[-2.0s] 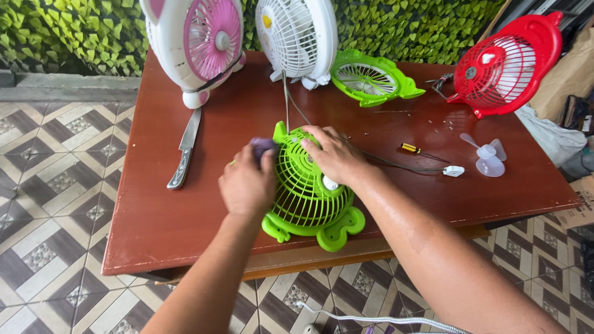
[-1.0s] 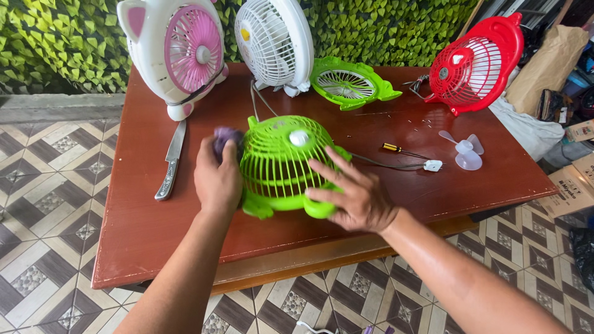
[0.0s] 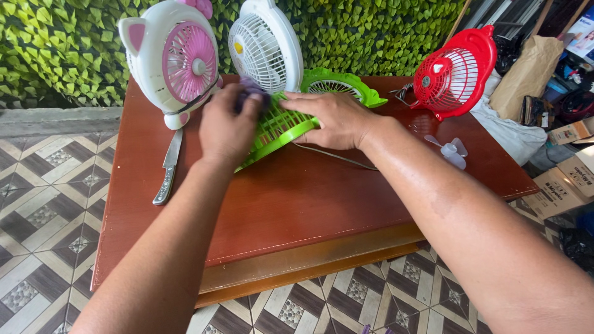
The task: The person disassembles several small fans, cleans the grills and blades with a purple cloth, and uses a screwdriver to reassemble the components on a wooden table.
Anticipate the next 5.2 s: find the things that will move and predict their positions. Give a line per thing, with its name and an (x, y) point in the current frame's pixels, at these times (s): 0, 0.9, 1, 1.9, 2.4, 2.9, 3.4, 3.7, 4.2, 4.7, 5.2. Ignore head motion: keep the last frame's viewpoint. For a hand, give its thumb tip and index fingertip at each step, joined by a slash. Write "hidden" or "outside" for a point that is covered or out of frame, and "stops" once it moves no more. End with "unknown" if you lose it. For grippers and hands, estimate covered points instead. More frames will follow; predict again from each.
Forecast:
green frog-shaped fan housing: (274, 128) (278, 129) (283, 130) (281, 122) (277, 122) (268, 124) (265, 125) (265, 125) (269, 119) (262, 121) (296, 159)
purple plaid cloth: (252, 96) (262, 96) (274, 98) (261, 103) (248, 107) (237, 105) (227, 118) (238, 99) (236, 117) (222, 129) (282, 131)
left hand: (257, 98)/(248, 88) (269, 105)/(259, 87) (276, 111)/(268, 93) (262, 118)/(258, 107) (252, 119)/(244, 111) (237, 110)/(234, 110) (225, 117)/(224, 103) (234, 99)/(236, 87) (237, 131)/(234, 114) (221, 127)/(219, 114) (294, 148)/(286, 127)
right hand: (294, 146)/(281, 105) (292, 137)/(285, 104) (294, 137)/(292, 109) (286, 131)/(282, 98) (289, 130)/(284, 97) (289, 126)/(283, 97) (290, 126)/(281, 97) (295, 126)/(285, 95) (288, 128)/(282, 93) (283, 117)/(267, 87) (276, 93)/(295, 88)

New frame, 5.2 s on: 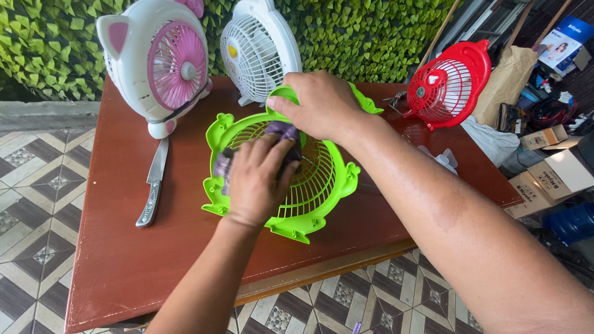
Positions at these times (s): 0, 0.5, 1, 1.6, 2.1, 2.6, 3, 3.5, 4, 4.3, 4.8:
green frog-shaped fan housing: (292, 176) (291, 176) (275, 171) (271, 170) (268, 172) (283, 190) (296, 180) (301, 172) (289, 180) (303, 174) (289, 176)
purple plaid cloth: (277, 144) (271, 155) (250, 162) (220, 160) (219, 160) (268, 101) (383, 50) (311, 151) (313, 160) (320, 158) (334, 172)
left hand: (289, 163)/(280, 141) (273, 154)/(262, 147) (304, 175)/(310, 160) (241, 195)/(251, 180) (220, 174)/(213, 155) (260, 89)/(245, 69) (384, 42)/(370, 10) (298, 104)/(274, 102) (291, 118)/(273, 112) (295, 115)/(268, 108) (252, 105)/(243, 93)
right hand: (270, 103)/(291, 98) (257, 105)/(282, 95) (252, 101)/(280, 94) (239, 104)/(265, 85) (246, 105)/(274, 94) (272, 72)/(249, 75) (406, 12)/outside (308, 138)/(296, 130) (291, 123)/(284, 122) (305, 133)/(295, 134) (320, 157)/(315, 140)

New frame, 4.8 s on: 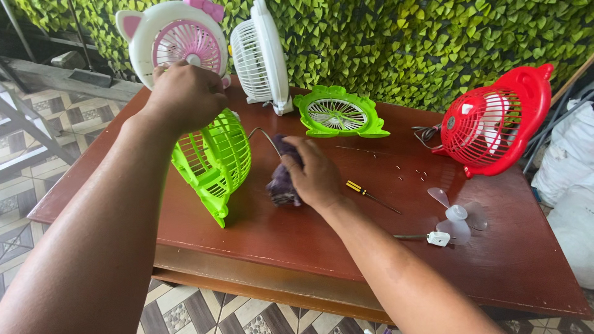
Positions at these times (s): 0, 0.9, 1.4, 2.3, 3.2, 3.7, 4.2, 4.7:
green frog-shaped fan housing: (213, 160) (231, 154) (222, 154) (203, 150) (196, 170) stops
purple plaid cloth: (286, 176) (315, 198) (315, 198) (315, 198) (315, 198) (315, 198) (325, 203) (323, 169)
translucent fan blade: (457, 214) (440, 194) (387, 156) (254, 124) (219, 138) (270, 130) (243, 135) (256, 140)
left hand: (225, 99)/(225, 90) (225, 81)/(224, 72) (210, 113)/(208, 75) (216, 112)/(205, 108) (198, 127)/(187, 117) (231, 124)/(249, 110) (233, 125)/(248, 120) (244, 121)/(262, 114)
right hand: (280, 160)/(284, 144) (443, 211)/(442, 195) (379, 160)/(376, 140) (283, 136)/(287, 113) (257, 142)/(250, 120) (299, 137)/(291, 132) (335, 189)/(351, 170) (334, 129)/(336, 128)

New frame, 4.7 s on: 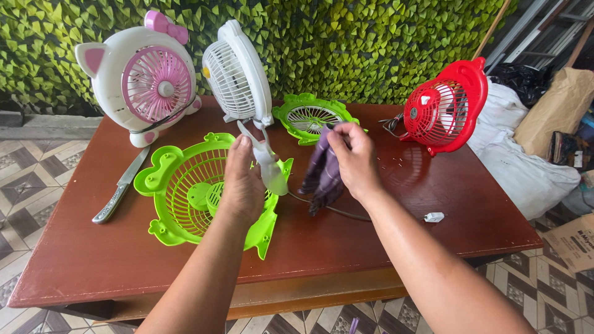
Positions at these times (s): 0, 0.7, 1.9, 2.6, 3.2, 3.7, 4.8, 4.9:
purple plaid cloth: (325, 172) (287, 170) (260, 177) (272, 194) (256, 192) (269, 183) (253, 183) (255, 181)
translucent fan blade: (263, 156) (225, 125) (173, 112) (260, 144) (212, 176) (195, 194) stops
yellow-handled screwdriver: hidden hidden hidden hidden (352, 157) (320, 142) hidden hidden
left hand: (245, 139)/(252, 129) (274, 135)/(257, 113) (207, 116)/(184, 108) (255, 161)/(252, 146) (209, 196)/(211, 161) (278, 244)/(282, 225) (236, 139)/(241, 137) (240, 137)/(244, 135)
right hand: (328, 133)/(328, 131) (270, 130)/(265, 121) (275, 140)/(282, 135) (309, 150)/(304, 137) (353, 149)/(347, 150) (325, 146)/(317, 141) (255, 160)/(247, 135) (259, 154)/(252, 134)

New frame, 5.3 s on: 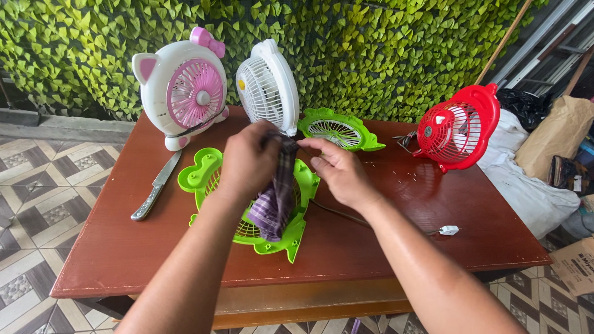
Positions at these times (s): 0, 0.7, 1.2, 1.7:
purple plaid cloth: (276, 188) (294, 189) (278, 189) (276, 190)
left hand: (276, 138)/(275, 132) (303, 159)/(298, 157) (271, 145)/(273, 138) (272, 142)/(276, 138)
right hand: (308, 158)/(298, 142) (306, 160)/(289, 136) (301, 166)/(284, 137) (297, 164)/(280, 131)

